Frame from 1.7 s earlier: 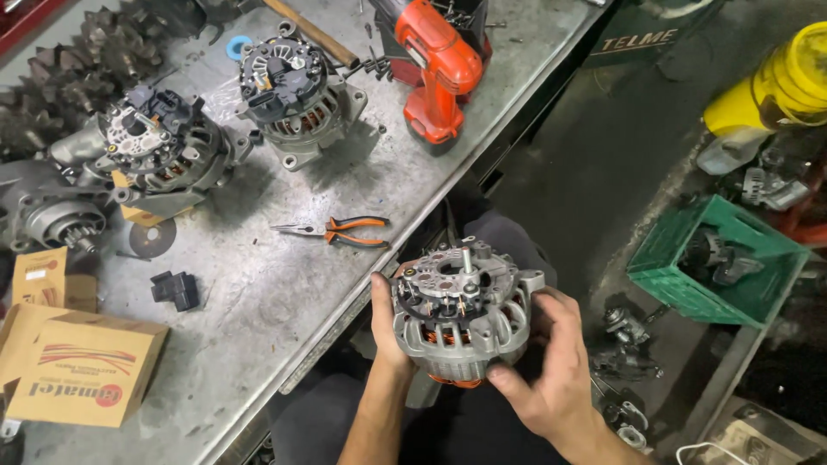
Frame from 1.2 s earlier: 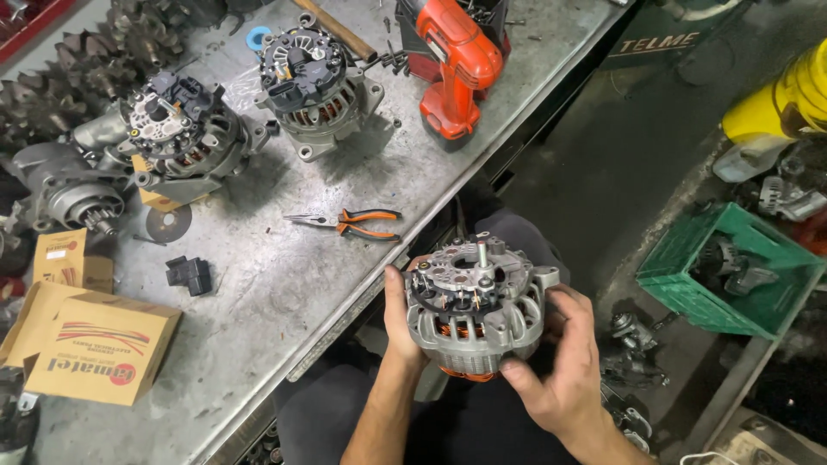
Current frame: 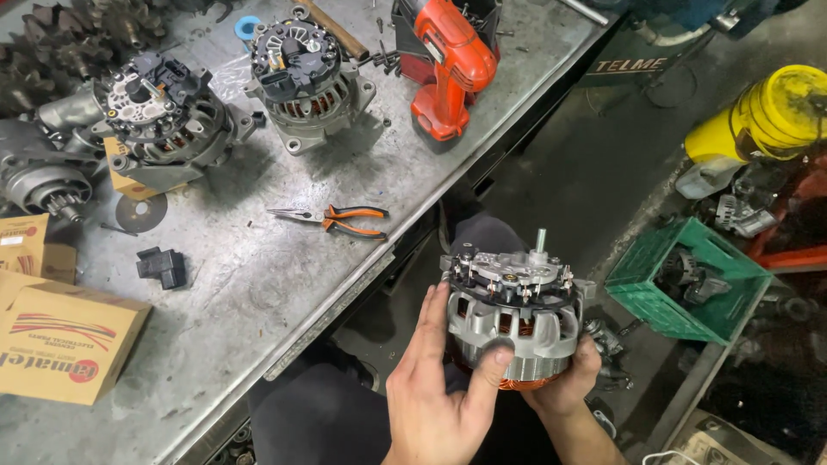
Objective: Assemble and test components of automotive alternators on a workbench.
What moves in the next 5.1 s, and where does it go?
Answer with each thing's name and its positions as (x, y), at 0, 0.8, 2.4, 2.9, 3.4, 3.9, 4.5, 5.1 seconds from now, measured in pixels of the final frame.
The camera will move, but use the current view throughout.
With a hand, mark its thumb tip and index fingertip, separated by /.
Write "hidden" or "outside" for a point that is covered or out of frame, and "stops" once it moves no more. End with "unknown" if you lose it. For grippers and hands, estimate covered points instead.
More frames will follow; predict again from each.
alternator rear housing with copper stator: (513, 314) (526, 314) (558, 320) (561, 318) (558, 322) (331, 385) (324, 345) (344, 407)
left hand: (504, 350)/(436, 286) (532, 363)/(456, 292) (603, 412)/(565, 347) (605, 392)/(618, 359) (582, 426)/(566, 388) (250, 425)/(282, 372) (277, 392)/(268, 351) outside/(253, 383)
right hand: (592, 338)/(532, 294) (611, 327)/(544, 284) (579, 319)/(539, 304) unknown

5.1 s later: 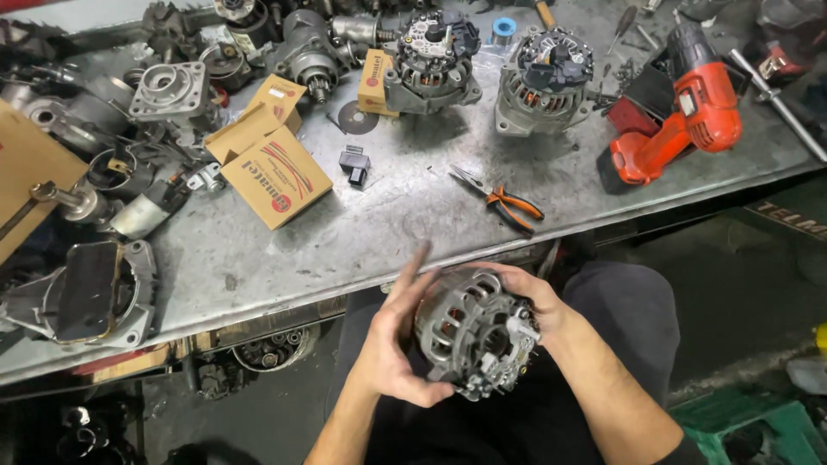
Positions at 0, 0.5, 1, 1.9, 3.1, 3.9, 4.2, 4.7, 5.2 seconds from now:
alternator rear housing with copper stator: (476, 332) (448, 332) (429, 329) (429, 341) (424, 390) (439, 389) (436, 390) (438, 378) (442, 214)
left hand: (447, 388)/(440, 270) (431, 331)/(424, 279) (381, 336)/(390, 283) (395, 309)/(396, 283) (389, 379)/(394, 344) (408, 367)/(429, 361) (408, 367)/(428, 362) (416, 361)/(432, 355) (409, 221)/(429, 212)
right hand: (510, 274)/(462, 275) (456, 362)/(454, 286) (474, 333)/(452, 280) (466, 313)/(444, 286) (434, 401)/(432, 338) (435, 442)/(443, 332) (434, 438)/(439, 337) (437, 423)/(444, 323) (451, 250)/(421, 174)

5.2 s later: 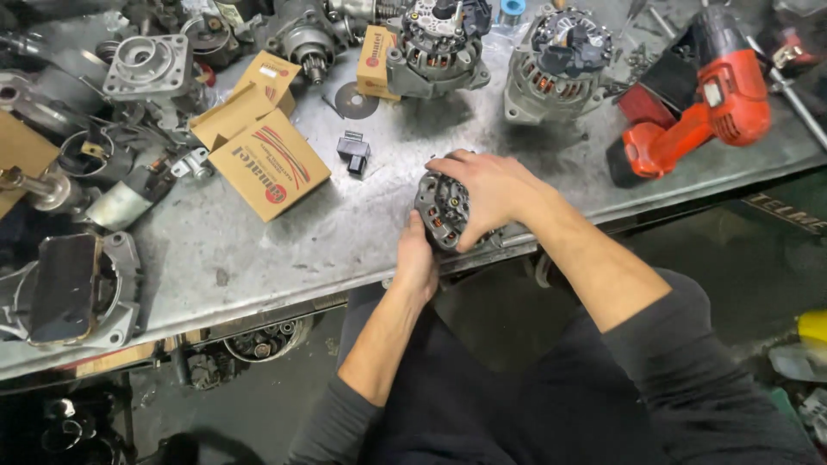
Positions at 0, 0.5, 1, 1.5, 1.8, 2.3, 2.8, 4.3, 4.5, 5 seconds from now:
alternator rear housing with copper stator: (450, 207) (436, 180) (457, 196) (464, 206) (451, 181) (458, 185) (463, 183) (442, 198) stops
orange-handled needle-nose pliers: (508, 200) (508, 200) (517, 192) (562, 221) (505, 261) (472, 289) (473, 275) (507, 207) (515, 205) (517, 221)
left hand: (412, 213)/(433, 203) (424, 220)/(388, 149) (455, 258)/(435, 167) (433, 252)/(459, 169) (470, 234)/(426, 164) (448, 239)/(441, 164) (469, 230)/(431, 163) (477, 236)/(396, 194) (464, 222)/(396, 182) (463, 202)/(394, 169)
right hand: (462, 249)/(429, 163) (460, 199)/(428, 128) (524, 222)/(532, 186) (552, 236)/(548, 219) (503, 271)/(490, 270) (477, 297)/(456, 295) (474, 279)/(454, 276) (502, 218)/(495, 209) (512, 211)/(502, 201) (510, 232)/(506, 227)

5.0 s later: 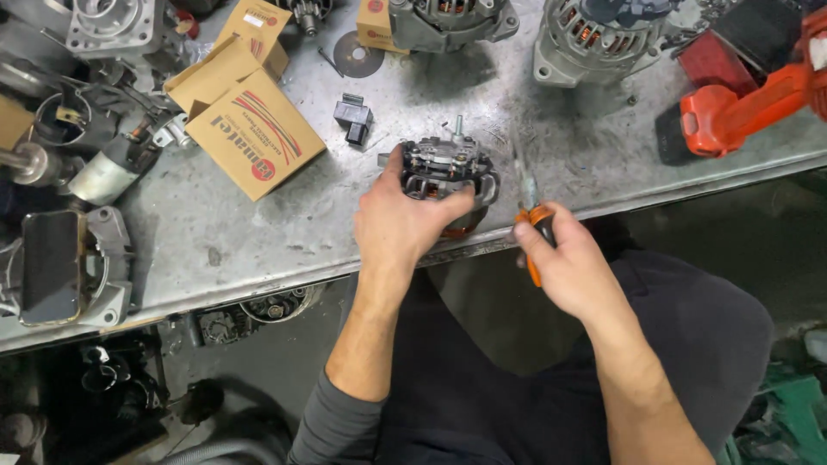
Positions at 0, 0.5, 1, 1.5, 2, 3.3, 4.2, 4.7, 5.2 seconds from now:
alternator rear housing with copper stator: (443, 185) (438, 181) (437, 181) (425, 187) (413, 191) (421, 190) (428, 195) (430, 187) (448, 194)
orange-handled needle-nose pliers: (532, 216) (524, 224) (541, 214) (513, 221) (489, 209) (501, 227) (505, 240) (517, 262) (550, 237)
left hand: (467, 195)/(392, 150) (465, 193)/(390, 149) (451, 199)/(391, 143) (410, 208)/(380, 142) (393, 218)/(373, 150) (399, 219)/(391, 145) (405, 224)/(401, 150) (427, 228)/(381, 163) (453, 240)/(401, 178)
right hand: (523, 228)/(520, 220) (522, 245)/(530, 204) (554, 244)/(556, 193) (548, 236)/(530, 192) (529, 224)/(502, 186) (531, 241)/(507, 208) (510, 265)/(494, 241) (516, 285)/(508, 260) (543, 248)/(536, 233)

